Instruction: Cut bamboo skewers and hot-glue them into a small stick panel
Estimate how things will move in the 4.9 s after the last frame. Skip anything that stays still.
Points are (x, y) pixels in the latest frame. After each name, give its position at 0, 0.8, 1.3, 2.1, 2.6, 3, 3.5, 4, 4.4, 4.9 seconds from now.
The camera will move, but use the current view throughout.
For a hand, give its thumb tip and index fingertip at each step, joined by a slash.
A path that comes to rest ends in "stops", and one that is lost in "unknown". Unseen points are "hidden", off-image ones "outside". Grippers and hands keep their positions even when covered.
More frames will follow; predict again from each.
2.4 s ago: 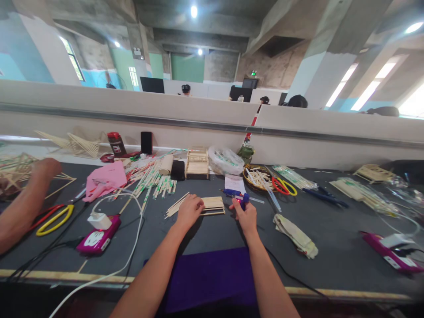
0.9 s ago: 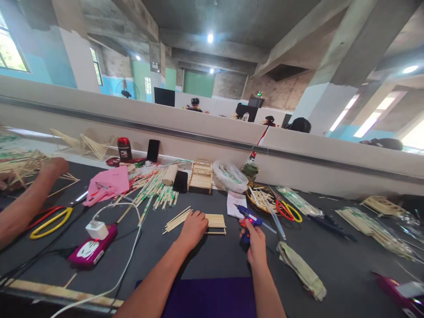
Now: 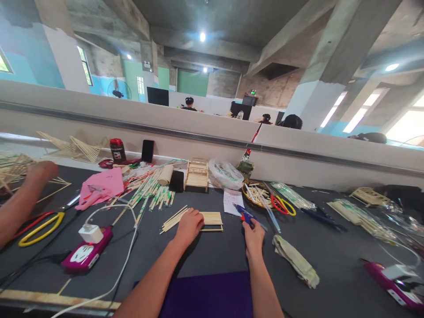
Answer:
bundle of short bamboo sticks: (174, 219) (177, 215) (175, 215) (179, 216) (187, 210) (187, 205) (184, 211) (187, 212) stops
left hand: (203, 220)/(202, 224) (178, 218)/(177, 217) (175, 214)/(174, 216) (180, 218)/(179, 217) (191, 208)/(190, 211) (192, 206)/(194, 208) (190, 214)/(194, 214) (192, 214)/(195, 212) (193, 216)/(192, 220) (192, 217)/(190, 221)

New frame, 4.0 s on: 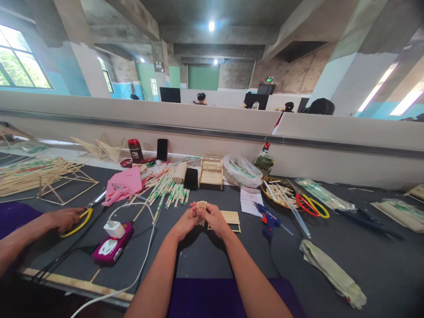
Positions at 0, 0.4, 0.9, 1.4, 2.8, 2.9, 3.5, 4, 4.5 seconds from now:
bundle of short bamboo sticks: (201, 211) (203, 211) (203, 210) (200, 212) (211, 207) (211, 207) (211, 209) (210, 209) (218, 200)
left hand: (207, 214)/(210, 211) (208, 215)/(208, 219) (207, 216)/(206, 220) (208, 221)/(207, 218) (199, 207)/(200, 207) (191, 203)/(192, 205) (188, 209)/(188, 201) (189, 202)/(186, 197) (188, 200)/(186, 196)
right hand: (199, 208)/(193, 210) (199, 208)/(194, 210) (200, 208)/(194, 208) (198, 210)/(192, 211) (214, 199)/(212, 199) (215, 199)/(212, 199) (214, 200)/(210, 200) (211, 201)/(206, 202) (220, 192)/(216, 193)

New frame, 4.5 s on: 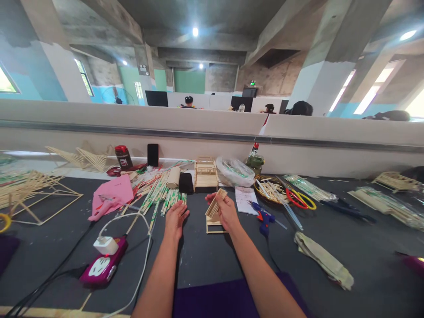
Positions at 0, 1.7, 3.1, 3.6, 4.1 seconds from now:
bundle of short bamboo sticks: (216, 203) hidden hidden (205, 174) (206, 178)

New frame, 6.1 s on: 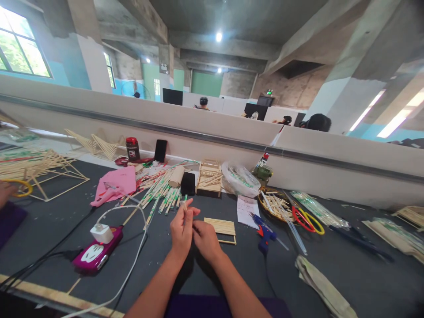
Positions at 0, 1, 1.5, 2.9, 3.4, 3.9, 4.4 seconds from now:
green-printed chopstick wrapper: (185, 208) (212, 210) (246, 200) (244, 162) hidden hidden hidden
long bamboo stick: hidden hidden (220, 213) (191, 212) (190, 210) (189, 208) (198, 210)
bamboo stick: hidden hidden (221, 211) (196, 218) (196, 216) (195, 215) (202, 215)
left hand: (190, 212)/(194, 203) (204, 220)/(207, 221) (205, 220)/(207, 226) (202, 210)/(205, 209) unknown
right hand: (193, 229)/(187, 232) (218, 206)/(214, 203) (254, 201)/(250, 201) (256, 155)/(257, 158) (235, 176)/(236, 177) (246, 173)/(242, 172) (217, 204)/(212, 202)

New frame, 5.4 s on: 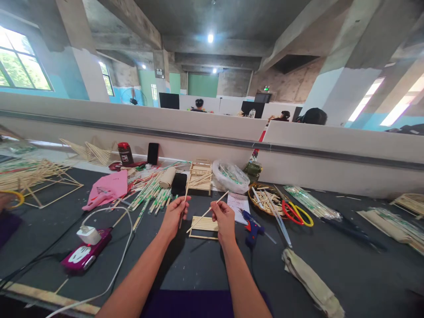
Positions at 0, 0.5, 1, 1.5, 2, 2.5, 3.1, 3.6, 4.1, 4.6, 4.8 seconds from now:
long bamboo stick: (184, 201) (183, 197) (184, 207) (178, 214) stops
bamboo stick: (208, 211) (210, 212) (211, 212) (206, 206) (206, 201) (206, 209) (209, 214) (208, 214) (203, 213) (220, 214) (223, 214)
left hand: (189, 201)/(191, 198) (184, 204)/(184, 202) (180, 211)/(183, 210) (194, 210)/(196, 213) (186, 204)/(187, 206) (192, 208)/(193, 213) (195, 212)/(195, 215) stops
right hand: (214, 202)/(213, 207) (216, 200)/(215, 203) (216, 201)/(217, 202) (219, 201)/(222, 204) (234, 200)/(231, 204) (204, 229)/(205, 228) (201, 225)/(202, 227) (201, 225)/(201, 227) (206, 215)/(202, 212) (221, 204)/(221, 203) (226, 204)/(225, 203)

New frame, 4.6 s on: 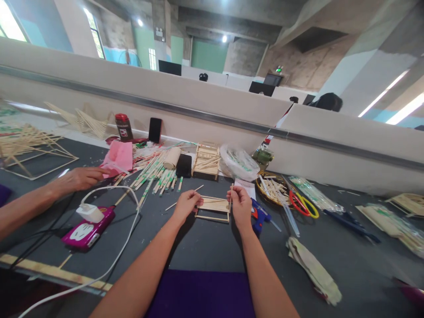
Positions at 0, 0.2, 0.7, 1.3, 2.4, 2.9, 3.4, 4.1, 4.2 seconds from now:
bamboo stick: (230, 201) (232, 201) (234, 194) (240, 209) (233, 206) stops
left hand: (203, 195)/(202, 199) (202, 196)/(202, 200) (201, 198)/(202, 201) (186, 183)/(186, 185) (199, 207)/(200, 204) (199, 208)/(200, 204) (199, 209)/(199, 197) (203, 211)/(204, 197) (204, 211)/(204, 196)
right hand: (232, 191)/(231, 189) (237, 191)/(235, 190) (236, 192)/(233, 187) (238, 211)/(238, 217) (233, 210)/(231, 213) (230, 211)/(227, 213) (226, 209)/(224, 212) stops

